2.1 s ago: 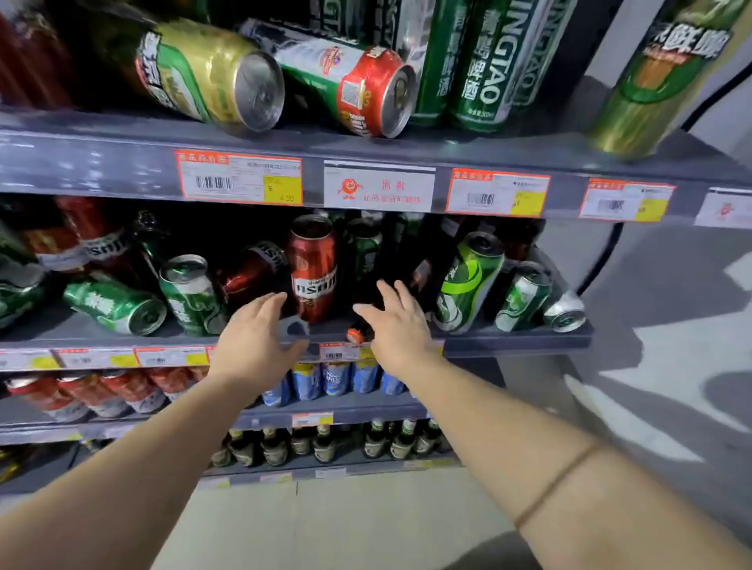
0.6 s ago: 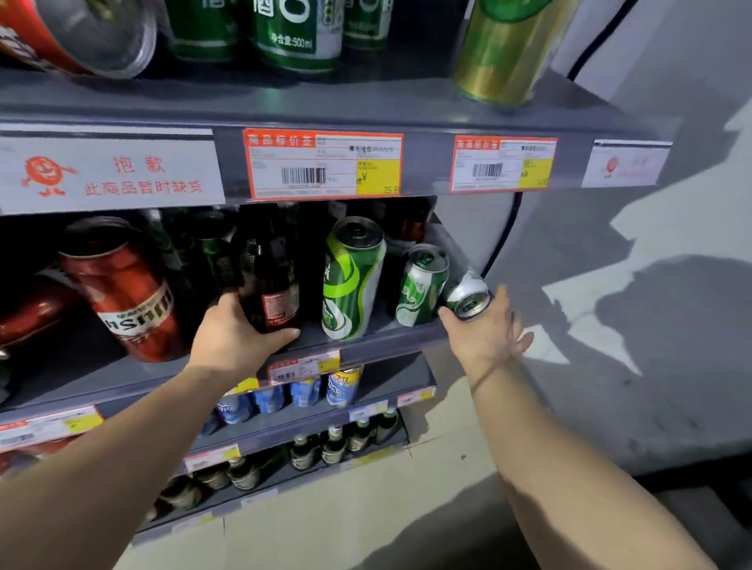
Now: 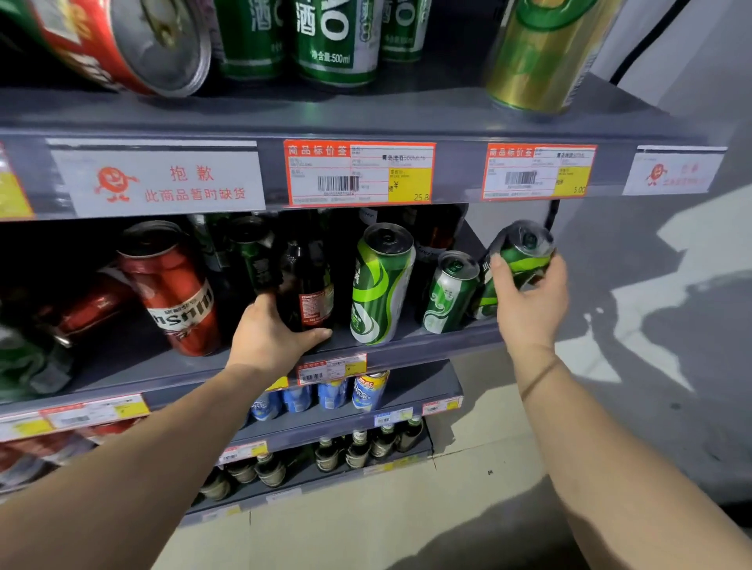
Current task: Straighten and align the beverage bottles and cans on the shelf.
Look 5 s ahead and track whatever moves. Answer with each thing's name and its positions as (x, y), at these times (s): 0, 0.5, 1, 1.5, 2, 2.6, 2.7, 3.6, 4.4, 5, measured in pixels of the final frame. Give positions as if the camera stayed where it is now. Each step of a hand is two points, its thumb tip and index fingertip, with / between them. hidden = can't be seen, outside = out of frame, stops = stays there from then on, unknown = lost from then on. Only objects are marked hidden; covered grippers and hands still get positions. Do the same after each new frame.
dark glass bottle with orange cap: (310, 282) (312, 282) (329, 294) stops
tall green can with lime swirl: (512, 266) (494, 252) (445, 261) stops
small green beer can: (23, 358) (23, 358) (23, 358) outside outside outside outside outside (4, 338) (4, 338)
tall red Wusu can: (94, 303) (94, 303) (94, 303) (94, 303) (89, 300) (104, 305) (106, 314) (79, 311) (72, 313) (72, 313)
left hand: (329, 329)/(288, 305) (328, 335)/(285, 306) (84, 370)/(39, 371) (25, 372)/outside outside outside outside (21, 368)/outside outside outside
right hand: (496, 258)/(526, 250) (484, 257)/(524, 250) (147, 392)/(144, 370) (64, 364)/(74, 329) (94, 350)/(71, 269) (67, 302)/(135, 302) (66, 315)/(138, 312) (46, 360)/(127, 308) outside outside

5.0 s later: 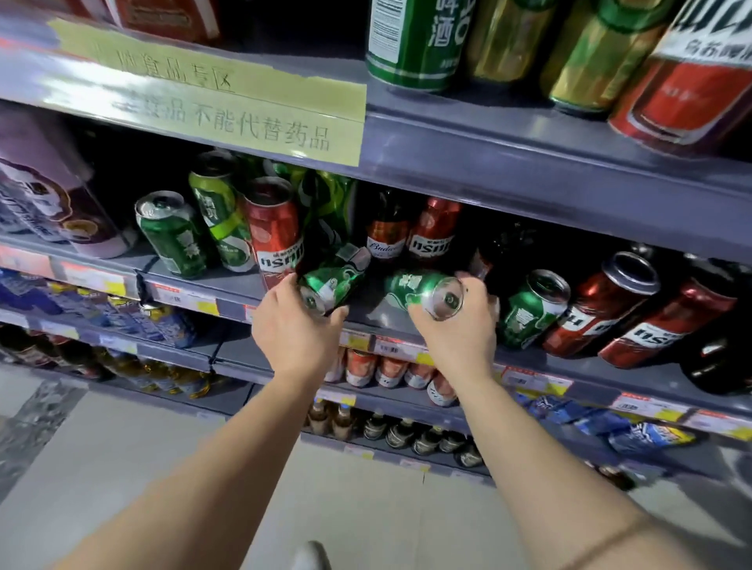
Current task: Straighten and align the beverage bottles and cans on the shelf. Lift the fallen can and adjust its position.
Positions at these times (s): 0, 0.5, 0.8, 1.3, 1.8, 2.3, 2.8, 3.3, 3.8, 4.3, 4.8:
small green beer can: (424, 293) (447, 294) stops
small green beer can: (331, 282) (361, 280) (396, 281) (390, 279) stops
tall red Wusu can: (274, 232) (274, 232) (274, 232) (274, 232) (282, 237) (313, 244) stops
left hand: (343, 303)/(291, 278) (385, 285)/(347, 251) (408, 299)/(374, 270) (200, 269)/(161, 259) (197, 253)/(170, 238) (197, 250)/(154, 214) (314, 261)/(295, 215) outside outside outside outside
right hand: (412, 304)/(450, 280) (425, 290)/(465, 278) (427, 315)/(482, 287) (283, 320)/(303, 294) (261, 264)/(295, 268) (290, 264)/(335, 258) (328, 256)/(366, 229) outside outside outside outside

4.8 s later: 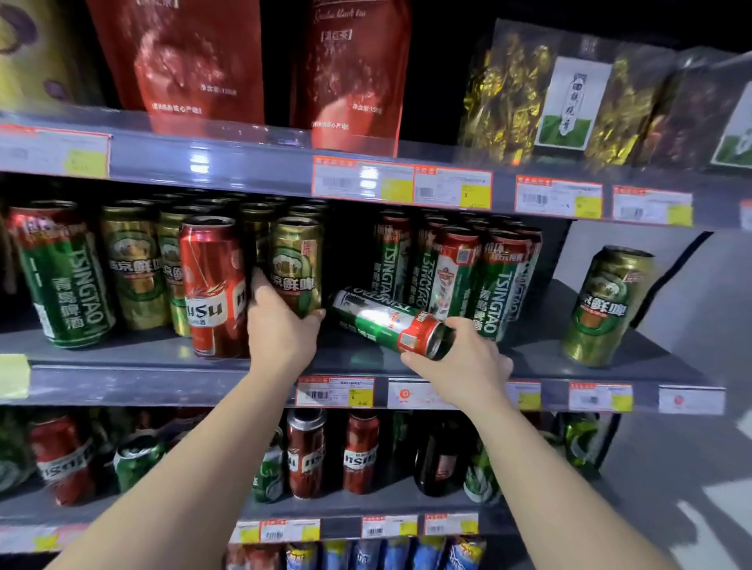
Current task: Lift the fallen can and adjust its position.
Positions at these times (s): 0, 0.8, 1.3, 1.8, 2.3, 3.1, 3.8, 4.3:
green Tsingtao can with red top: (390, 323) (392, 279) (401, 280) stops
tall gold Yanjing beer can: (606, 306) (606, 306) (606, 306) (600, 303) (365, 306) (108, 281) (235, 278) (234, 284)
tall red Wusu can: (214, 286) (214, 286) (214, 286) (214, 286) (214, 286) (220, 279) (384, 283) (364, 293)
left hand: (322, 308)/(257, 272) (410, 303)/(377, 283) (414, 315)/(371, 280) (422, 309)/(379, 280) (389, 350)/(366, 307) (161, 309)/(110, 280) (267, 302)/(201, 274) (110, 284)/(21, 273)
right hand: (400, 349)/(439, 324) (461, 295)/(482, 269) (529, 312)/(556, 300) (568, 327)/(601, 324) (342, 372)/(364, 317) (181, 313)/(247, 267) (349, 322)/(397, 275) (334, 323)/(377, 290)

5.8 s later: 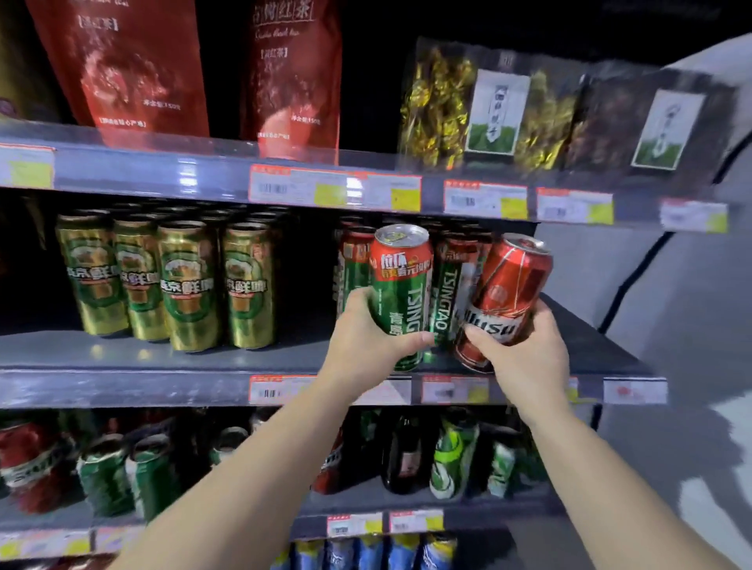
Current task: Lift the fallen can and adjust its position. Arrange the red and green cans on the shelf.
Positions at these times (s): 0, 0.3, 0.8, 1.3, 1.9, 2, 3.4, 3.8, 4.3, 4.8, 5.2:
small green beer can: (228, 449) (228, 449) (228, 449) (228, 449) (228, 449) (228, 449) (228, 449) (228, 449) (228, 449) (234, 452) (216, 473)
small green beer can: (154, 476) (154, 476) (154, 476) (154, 476) (154, 476) (154, 476) (270, 492) (352, 476) (359, 455) (360, 443) (360, 443)
tall red Wusu can: (503, 302) (569, 312) (594, 320) (473, 362) (157, 541) (148, 538) (146, 448) (162, 442) stops
green Tsingtao can with red top: (401, 294) (484, 298) (508, 290) (498, 288) hidden hidden hidden hidden hidden hidden hidden
left hand: (432, 336)/(385, 298) (509, 338)/(473, 309) (525, 324)/(483, 301) (478, 398)/(443, 330) outside/(166, 530) outside/(153, 532) (174, 465)/(145, 452) (180, 468)/(146, 451) (200, 508)/(180, 489) (248, 473)/(219, 422) (226, 490)/(214, 446)
right hand: (468, 326)/(514, 293) (527, 335)/(571, 311) (550, 340)/(594, 317) (442, 403)/(483, 354) outside/(184, 526) outside/(175, 524) (249, 502)/(292, 456) (333, 477)/(373, 448) (348, 459)/(377, 441) (313, 493)/(326, 456) (219, 513)/(231, 439)

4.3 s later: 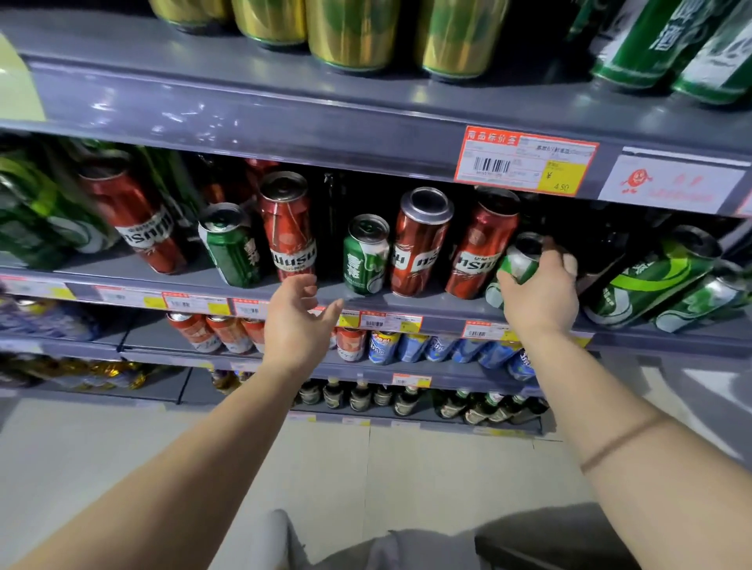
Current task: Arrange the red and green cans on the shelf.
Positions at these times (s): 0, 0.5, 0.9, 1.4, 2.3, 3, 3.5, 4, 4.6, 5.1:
small green beer can: (367, 254) (372, 245) (363, 266) (329, 296) (523, 295) (493, 270) (480, 266) (488, 267) stops
tall red Wusu can: (419, 241) (419, 241) (419, 241) (419, 241) (419, 241) (419, 241) (419, 241) (419, 241) (394, 236) (227, 256)
small green beer can: (517, 268) (524, 252) stops
small green beer can: (230, 244) (230, 244) (230, 244) (227, 242) (354, 304) (409, 288) (402, 289) (463, 292) (454, 274) (417, 263)
left hand: (340, 297)/(312, 275) (387, 270)/(350, 206) (369, 285)/(350, 235) (233, 246)/(175, 218) (385, 331)/(360, 288) (439, 316)/(411, 274) (429, 315)/(400, 267) (472, 313)/(458, 273) (421, 269)/(390, 245) (274, 279)/(240, 262)
right hand: (502, 270)/(540, 255) (470, 301)/(490, 265) (366, 307)/(377, 229) (303, 326)/(340, 241) (492, 301)/(555, 273) (467, 281)/(513, 254) (458, 284)/(508, 247) (434, 325)/(464, 285) (424, 296)/(461, 278) (394, 280)/(432, 277)

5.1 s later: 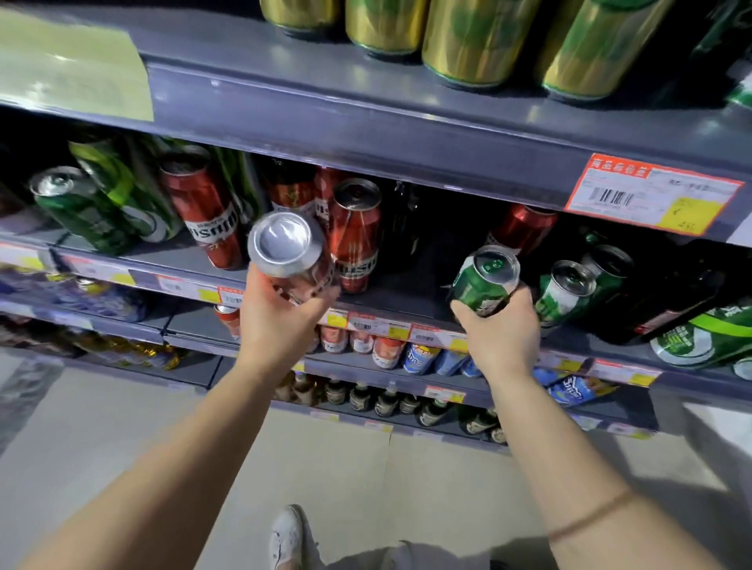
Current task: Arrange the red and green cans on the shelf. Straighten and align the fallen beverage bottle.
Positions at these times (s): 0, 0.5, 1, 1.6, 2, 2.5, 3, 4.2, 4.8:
tall red Wusu can: (294, 261) (273, 212) stops
tall red Wusu can: (354, 235) (354, 235) (354, 235) (352, 231) (341, 230) (333, 230) stops
tall red Wusu can: (521, 232) (521, 232) (521, 232) (514, 227) (432, 244) (390, 250) (394, 243) (390, 233) (413, 248)
dark glass bottle with orange cap: (403, 227) (403, 227) (403, 227) (403, 227) (403, 227) (423, 225) (442, 223) (483, 283) (610, 381)
left hand: (338, 287)/(303, 266) (306, 241)/(268, 229) (328, 269)/(285, 246) (366, 271)/(341, 247) (355, 265)/(335, 246) (350, 299)/(323, 269) (402, 283)/(373, 269) (381, 276)/(370, 275) (536, 426)/(544, 336)
right hand: (455, 297)/(495, 298) (466, 313)/(494, 304) (537, 202)/(562, 193) (498, 218)/(521, 215) (416, 239)/(443, 197) (413, 194)/(424, 198) (394, 170)/(404, 171) (485, 271)/(490, 264) (642, 380)/(656, 375)

